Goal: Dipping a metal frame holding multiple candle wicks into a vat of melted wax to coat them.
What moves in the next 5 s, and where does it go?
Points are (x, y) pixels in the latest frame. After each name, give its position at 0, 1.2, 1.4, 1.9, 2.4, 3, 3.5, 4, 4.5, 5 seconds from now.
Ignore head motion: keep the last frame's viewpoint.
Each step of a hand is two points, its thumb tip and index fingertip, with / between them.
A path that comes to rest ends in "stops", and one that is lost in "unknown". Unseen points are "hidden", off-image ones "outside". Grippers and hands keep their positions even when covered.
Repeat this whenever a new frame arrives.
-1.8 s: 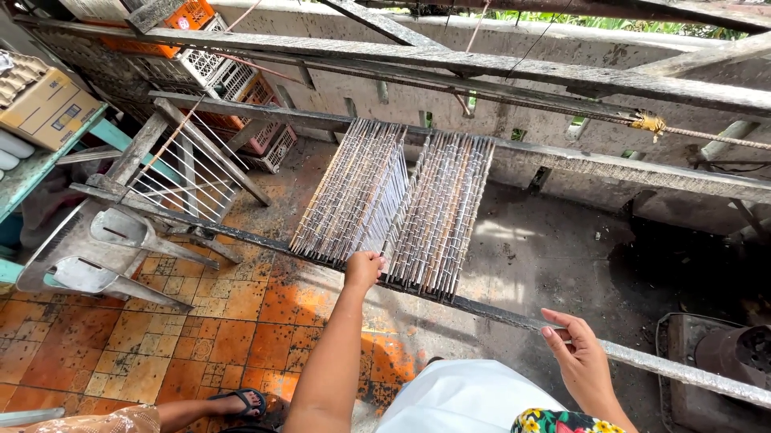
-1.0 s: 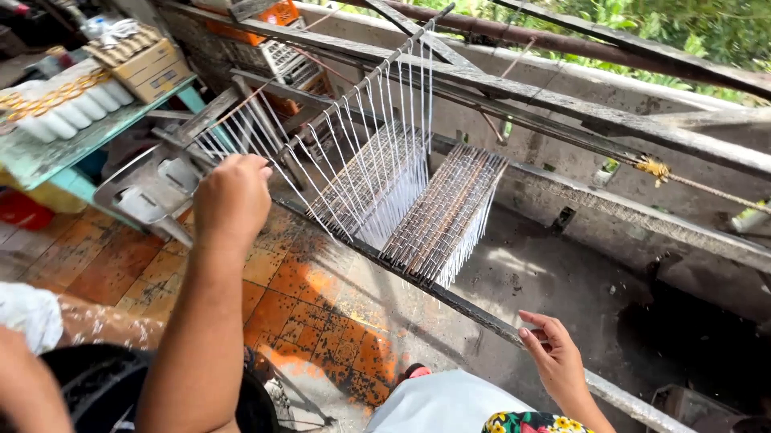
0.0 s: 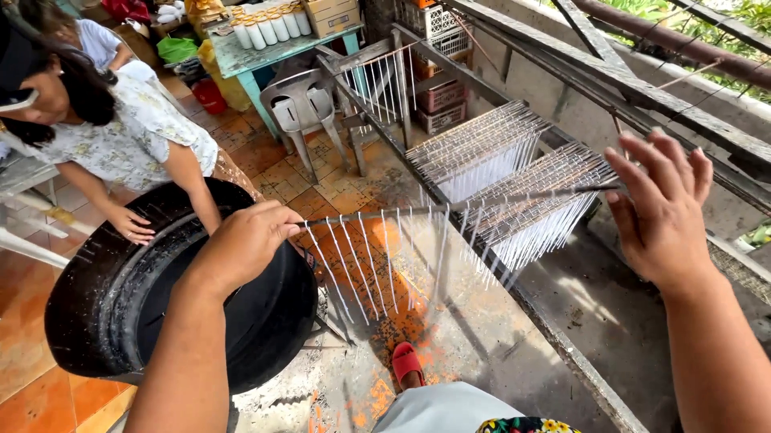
thin rod with hanging white candle wicks: (443, 210) (452, 232) (446, 233) (390, 224) (219, 220) (68, 231) (45, 243) (61, 228) (86, 217) (136, 259)
left hand: (293, 224)/(298, 224) (387, 226)/(393, 221) (390, 236)/(393, 217) (356, 231)/(357, 221) (193, 233)/(176, 240) outside outside outside/(6, 279) (32, 258)/(35, 267) (101, 289)/(97, 292)
right hand: (612, 193)/(611, 157) (591, 239)/(593, 229) (587, 236)/(590, 226) (525, 204)/(525, 196) (365, 165)/(366, 160) (234, 183)/(238, 128) (277, 221)/(280, 228) (265, 225)/(263, 221) (260, 223)/(260, 223) (238, 243)/(239, 250)

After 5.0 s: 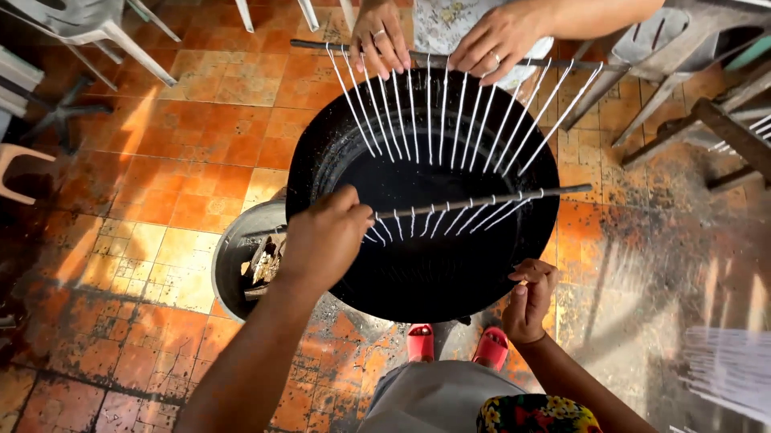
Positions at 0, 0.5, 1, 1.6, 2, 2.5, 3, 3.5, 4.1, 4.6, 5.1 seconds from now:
thin rod with hanging white candle wicks: (419, 213) (427, 218) (421, 211) (419, 211) (421, 212) (418, 210) (424, 194) (420, 173) (424, 189) (455, 189) (448, 176)
left hand: (370, 221)/(364, 219) (397, 224)/(395, 220) (405, 207)/(402, 210) (407, 211)/(407, 214) (407, 213)/(407, 217) (408, 212)/(407, 213) (395, 197)/(378, 210) (375, 190)/(370, 188) (380, 199)/(375, 197) (492, 192)/(482, 137) (513, 164)/(499, 165)
right hand: (523, 285)/(511, 280) (493, 265)/(481, 271) (490, 270)/(480, 275) (488, 275)/(479, 279) (486, 273)/(477, 279) (490, 268)/(480, 274) (508, 277)/(499, 285) (587, 238)/(585, 226) (557, 173)/(563, 150) (568, 162)/(576, 152) (567, 162)/(576, 150)

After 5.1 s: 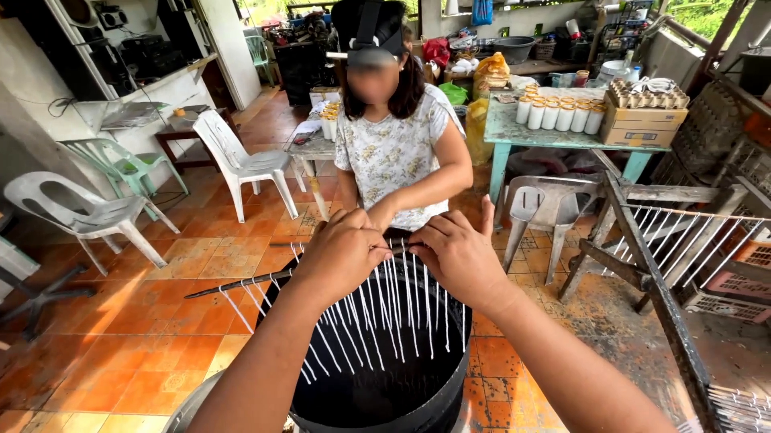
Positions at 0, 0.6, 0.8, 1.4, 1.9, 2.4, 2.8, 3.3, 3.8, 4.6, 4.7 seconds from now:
thin rod with hanging white candle wicks: (349, 263) (341, 259) (337, 257) (334, 253) (330, 250) (323, 250) (316, 252) (318, 255) (331, 255) (372, 304) (377, 324)
left hand: (385, 253)/(380, 256) (353, 246)/(348, 251) (356, 250)/(352, 255) (332, 241)/(332, 241) (305, 253)/(306, 255) (260, 259)/(265, 256) (234, 267)/(239, 269) (264, 263)/(265, 245) (298, 265)/(298, 259) (343, 315)/(340, 316) (348, 332)/(345, 331)
right hand: (413, 248)/(416, 242) (411, 243)/(416, 236) (411, 240)/(415, 235) (418, 235)/(420, 229) (424, 226)/(425, 221) (420, 228)/(421, 223) (423, 226)/(418, 219) (420, 229)/(420, 220) (412, 235)/(416, 234) (454, 297)/(464, 261) (464, 319)/(479, 287)

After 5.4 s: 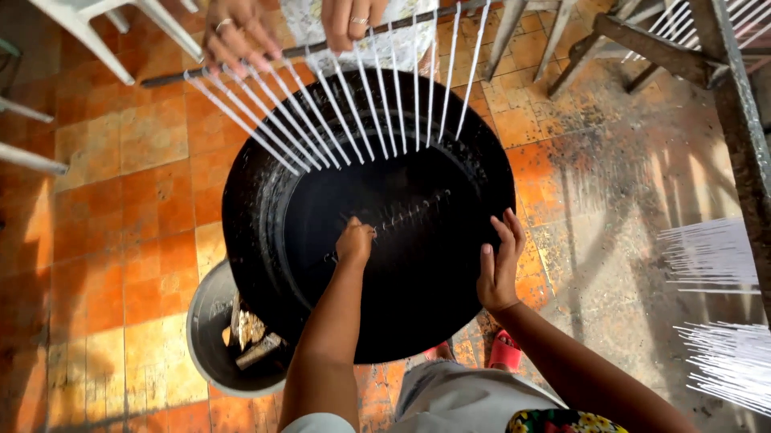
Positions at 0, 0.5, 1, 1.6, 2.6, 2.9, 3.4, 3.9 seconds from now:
thin rod with hanging white candle wicks: (388, 224) (380, 220) (378, 224) (395, 244) (337, 255) (328, 262) (326, 262) (343, 213)
left hand: (374, 235)/(373, 234) (373, 224)/(371, 225) (373, 227)/(375, 229) (369, 257)/(366, 254) (286, 279)/(289, 293) (285, 286)/(286, 294) (293, 287)/(294, 291) (250, 378)/(145, 367)
right hand: (486, 245)/(492, 218) (484, 247)/(489, 221) (485, 248)/(488, 224) (484, 228)/(485, 212) (464, 195)/(462, 180) (458, 201)/(454, 180) (435, 201)/(437, 194) (434, 173)/(435, 161)

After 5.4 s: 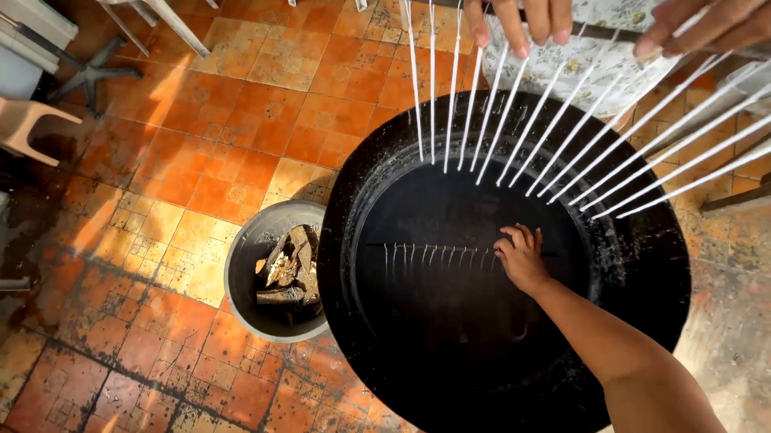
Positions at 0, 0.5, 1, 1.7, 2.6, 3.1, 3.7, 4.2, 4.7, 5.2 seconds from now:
thin rod with hanging white candle wicks: (458, 250) (458, 245) (476, 243) (536, 233) (603, 298) (628, 305) (595, 274) (515, 295) (483, 254) (462, 243)
right hand: (495, 251)/(496, 246) (491, 245)/(494, 243) (512, 245)/(511, 240) (611, 226)/(619, 212) (725, 302)/(736, 271) (754, 300)/(770, 279) (749, 428)/(767, 413) (508, 352)/(505, 346) (542, 350)/(537, 362) (549, 357)/(538, 364)

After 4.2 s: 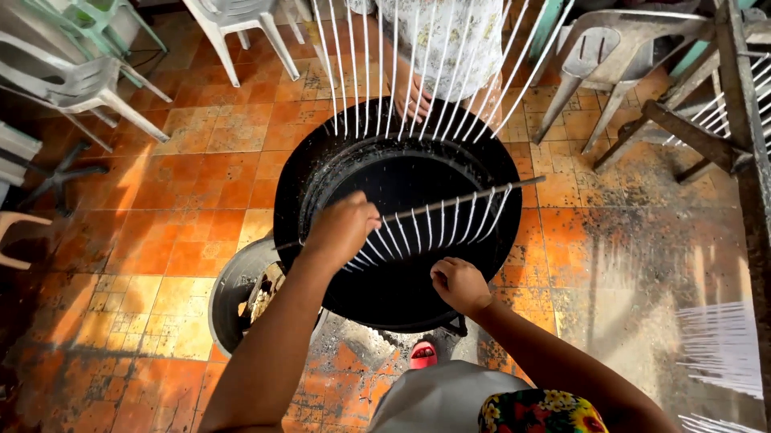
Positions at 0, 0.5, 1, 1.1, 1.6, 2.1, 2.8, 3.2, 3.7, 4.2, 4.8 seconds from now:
thin rod with hanging white candle wicks: (410, 214) (414, 225) (401, 226) (400, 225) (399, 224) (403, 206) (370, 119) (355, 99) (355, 115) (369, 121) (374, 127)
left hand: (377, 227)/(374, 226) (392, 232)/(392, 232) (395, 226)/(388, 226) (393, 225)/(388, 224) (394, 226)/(389, 224) (385, 209)/(385, 218) (340, 131)/(338, 132) (317, 115)/(318, 115) (313, 125)/(315, 128) (329, 131)/(329, 120) (356, 134)/(353, 139)
right hand: (437, 278)/(434, 275) (456, 265)/(453, 272) (460, 266)/(453, 272) (459, 265)/(452, 270) (458, 260)/(452, 265) (452, 260)/(448, 264) (438, 276)/(442, 274) (436, 276)/(440, 273) (428, 118)/(431, 103) (404, 112)/(406, 100) (403, 119)/(407, 110)

